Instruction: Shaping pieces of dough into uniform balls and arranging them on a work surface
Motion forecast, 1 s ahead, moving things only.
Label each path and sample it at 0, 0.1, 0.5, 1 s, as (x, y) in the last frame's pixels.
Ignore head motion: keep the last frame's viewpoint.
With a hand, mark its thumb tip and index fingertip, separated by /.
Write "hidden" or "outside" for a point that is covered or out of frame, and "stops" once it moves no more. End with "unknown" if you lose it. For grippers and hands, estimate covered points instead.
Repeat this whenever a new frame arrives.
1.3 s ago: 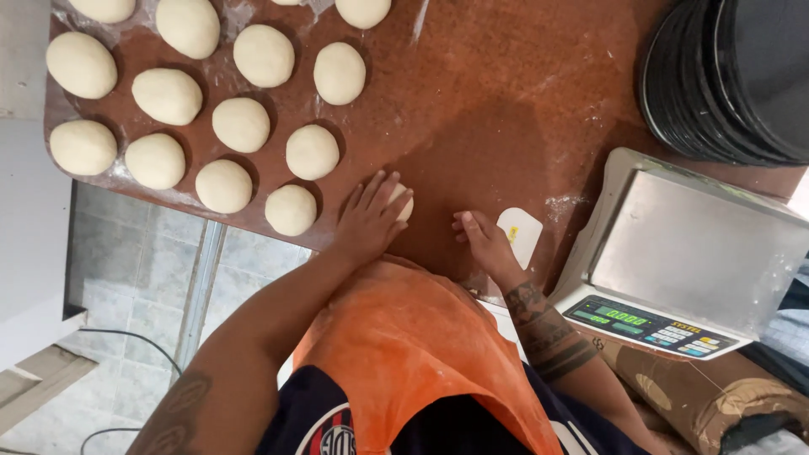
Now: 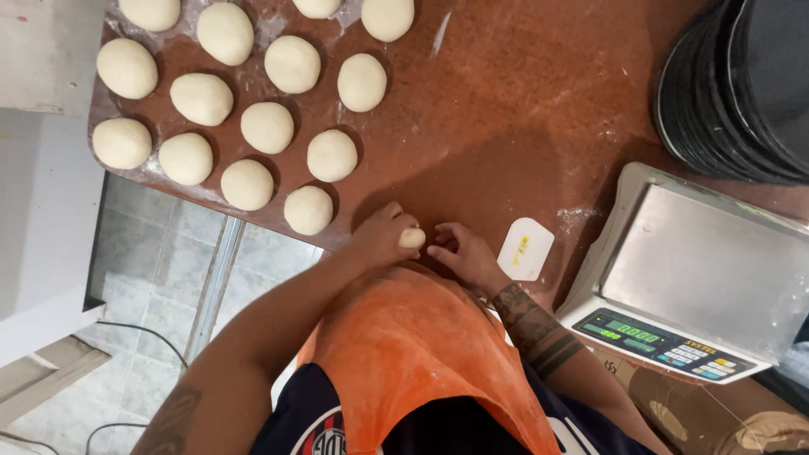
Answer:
round pale dough ball: (408, 239) (408, 245) (422, 166) (448, 31)
left hand: (421, 253)/(416, 226) (423, 246)/(413, 225) (346, 190)/(345, 173) (240, 310)/(249, 303)
right hand: (428, 250)/(436, 227) (420, 256)/(432, 215) (421, 162)/(436, 150) (454, 12)/(475, 30)

